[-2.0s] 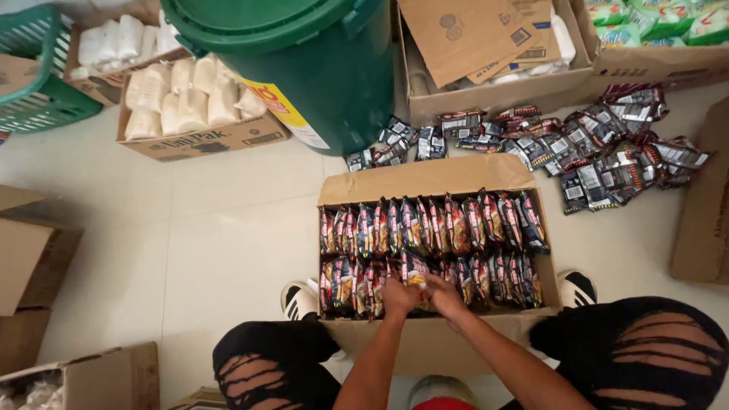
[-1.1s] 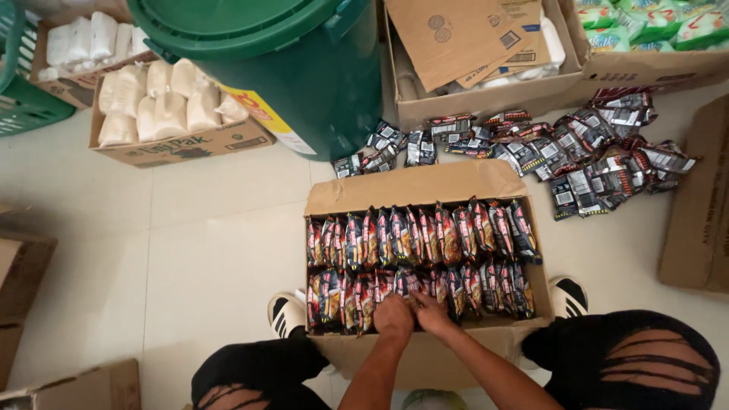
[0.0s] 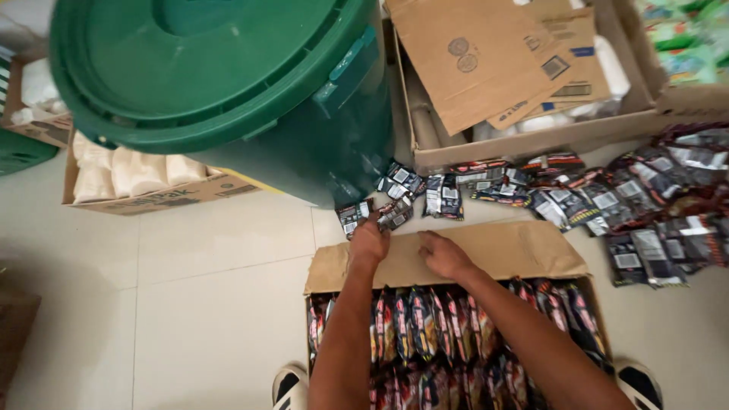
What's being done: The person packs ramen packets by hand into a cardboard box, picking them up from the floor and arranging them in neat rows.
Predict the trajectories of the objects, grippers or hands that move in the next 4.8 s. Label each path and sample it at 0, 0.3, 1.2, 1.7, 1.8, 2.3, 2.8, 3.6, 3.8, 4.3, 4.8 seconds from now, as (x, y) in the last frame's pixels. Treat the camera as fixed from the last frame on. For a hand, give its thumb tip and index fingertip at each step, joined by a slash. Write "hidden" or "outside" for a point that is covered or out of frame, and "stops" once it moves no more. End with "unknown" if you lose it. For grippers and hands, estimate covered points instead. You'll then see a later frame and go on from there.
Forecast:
black and red ramen packet: (394, 213) (397, 224) (398, 227) (437, 288) (434, 306) (425, 343) (424, 368) (433, 367) (435, 353) (413, 334) (491, 338)
left hand: (388, 231)/(377, 211) (393, 229)/(382, 202) (382, 268)/(368, 250) (409, 362)/(404, 351) (401, 389)/(399, 377) outside (374, 406)/(375, 390) (376, 396)/outside outside (367, 398)/(376, 395) (308, 377)/(322, 374)
right hand: (419, 249)/(421, 233) (406, 235)/(410, 217) (423, 229)/(424, 216) (509, 347)/(497, 337) (514, 370)/(501, 360) (493, 394)/(484, 386) (489, 408)/(486, 388) (507, 380)/(497, 377) (515, 376)/(501, 370) (483, 402)/(478, 387) (509, 372)/(508, 361)

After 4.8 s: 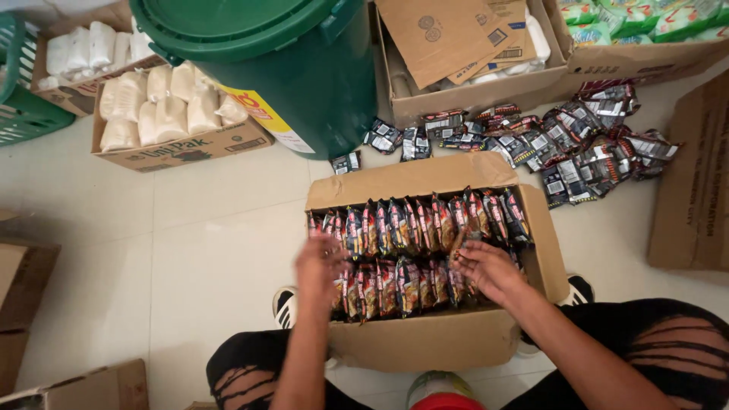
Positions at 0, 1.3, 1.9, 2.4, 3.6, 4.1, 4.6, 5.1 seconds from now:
open cardboard box of ramen: (420, 259) (420, 259) (420, 259) (420, 259) (419, 252) (437, 268) (445, 267) (450, 265)
black and red ramen packet: (460, 251) (421, 299) (414, 287) (418, 283) hidden hidden hidden hidden
left hand: (319, 236)/(329, 238) (415, 277)/(405, 291) (411, 280)/(404, 280) (411, 283)/(404, 281) (310, 250)/(305, 262) (340, 247)/(321, 257) (371, 251)/(334, 255) (385, 194)/(367, 178)
right hand: (466, 251)/(466, 244) (428, 299)/(426, 302) (422, 296)/(414, 283) (421, 304)/(410, 289) (526, 249)/(543, 243) (545, 284)/(560, 282) (529, 255)/(545, 242) (456, 216)/(468, 196)

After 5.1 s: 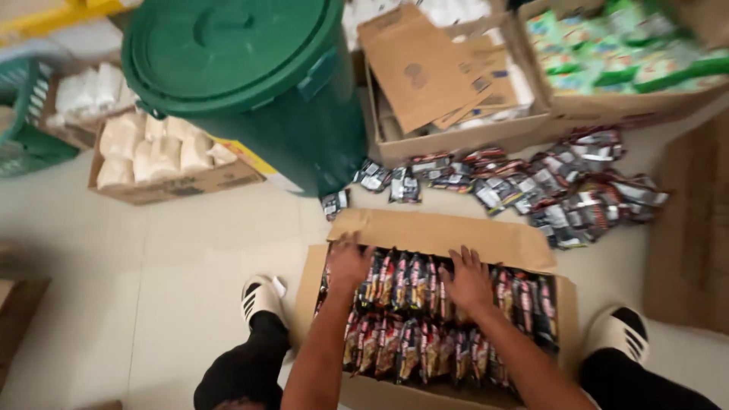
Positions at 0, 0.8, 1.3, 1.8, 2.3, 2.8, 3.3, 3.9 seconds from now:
black and red ramen packet: (335, 204) (344, 217) (383, 217) (438, 276) (439, 325) (433, 343) (441, 369) (432, 371)
left hand: (372, 248)/(355, 231) (362, 230)/(330, 210) (382, 218)/(378, 212) (422, 277)/(428, 262) (411, 333)/(410, 332) (401, 341)/(394, 350) (425, 340)/(416, 357) (432, 350)/(421, 345)
right hand: (443, 272)/(456, 251) (395, 265)/(390, 262) (390, 257)/(390, 248) (455, 283)/(452, 267) (474, 340)/(464, 330) (470, 333)/(468, 333) (470, 382)/(461, 379) (438, 391)/(432, 396)

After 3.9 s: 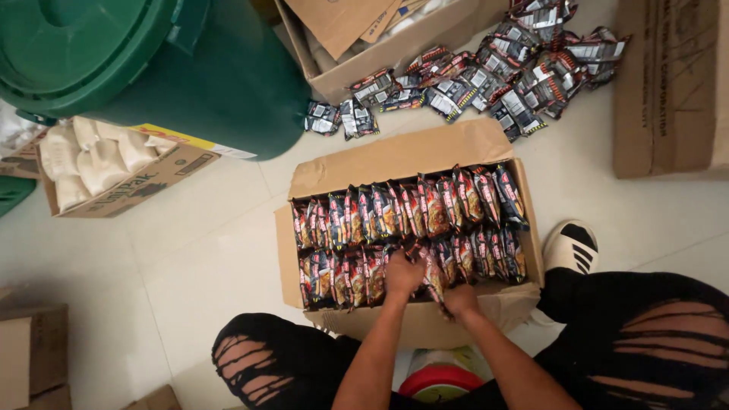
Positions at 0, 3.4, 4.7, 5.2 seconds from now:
black and red ramen packet: (433, 277) (413, 262) (413, 259) (422, 262)
right hand: (445, 292)/(440, 298) (419, 264)/(430, 274) (419, 263)/(428, 274) (430, 262)/(427, 277)

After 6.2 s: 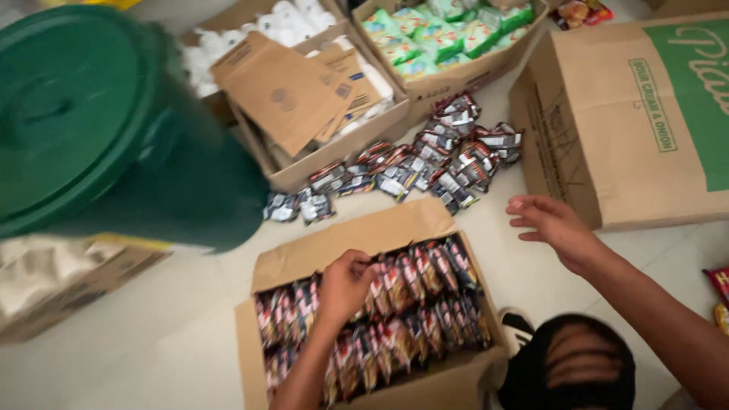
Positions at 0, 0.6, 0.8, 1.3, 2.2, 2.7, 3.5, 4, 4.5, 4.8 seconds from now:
black ramen packet with yellow stripes: (452, 194) (433, 190) (420, 192) (437, 185) (412, 309) (401, 357) (406, 358) (400, 331) (402, 328) (406, 344)
left hand: (375, 267)/(366, 261) (436, 199)/(426, 194) (434, 203)/(424, 197) (432, 198)/(428, 195) (379, 305)/(384, 297) (401, 369)/(386, 342) (403, 384)/(395, 352) (384, 367)/(376, 349) (381, 362)/(377, 360) (403, 372)/(381, 328)
right hand: (517, 208)/(509, 204) (446, 204)/(459, 198) (434, 211)/(437, 206) (438, 210)/(431, 200) (441, 278)/(431, 270) (412, 313)/(408, 313) (408, 314)/(406, 318) (418, 289)/(415, 296) (427, 279)/(423, 285) (414, 298)/(411, 301)

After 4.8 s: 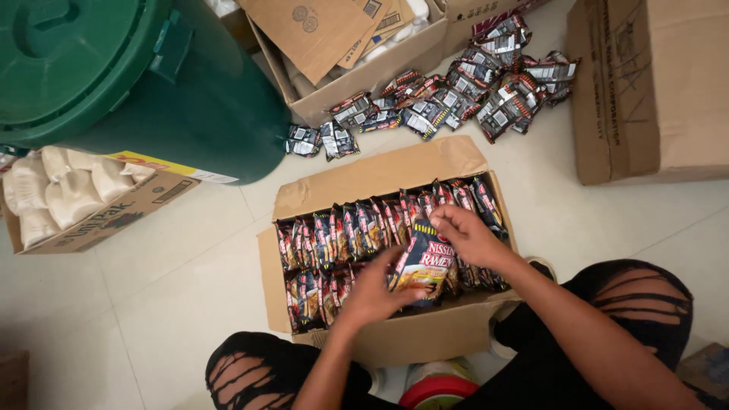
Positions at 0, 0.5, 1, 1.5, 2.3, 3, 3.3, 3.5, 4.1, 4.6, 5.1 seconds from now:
open cardboard box of ramen: (392, 254) (392, 254) (392, 254) (392, 254) (392, 254) (404, 248) (408, 245) (405, 242) (423, 248) (429, 233) (431, 232)
black ramen packet with yellow stripes: (424, 263) (435, 277) (422, 268) (424, 272) hidden hidden hidden hidden hidden hidden hidden
left hand: (418, 289)/(399, 247) (441, 280)/(435, 277) (435, 268)/(415, 268) (436, 281)/(422, 294) (298, 248)/(286, 254) (298, 243)/(291, 259) (305, 239)/(292, 255) (311, 244)/(299, 256) (342, 251)/(311, 252) (348, 247)/(330, 240) (398, 146)/(395, 143)
right hand: (436, 222)/(433, 225) (436, 271)/(443, 266) (431, 271)/(431, 262) (433, 276)/(428, 271) (476, 233)/(485, 224) (505, 239)/(512, 234) (513, 243)/(524, 238) (513, 244)/(520, 240) (546, 206)/(586, 214) (527, 176)/(521, 173) (524, 129)/(527, 130)

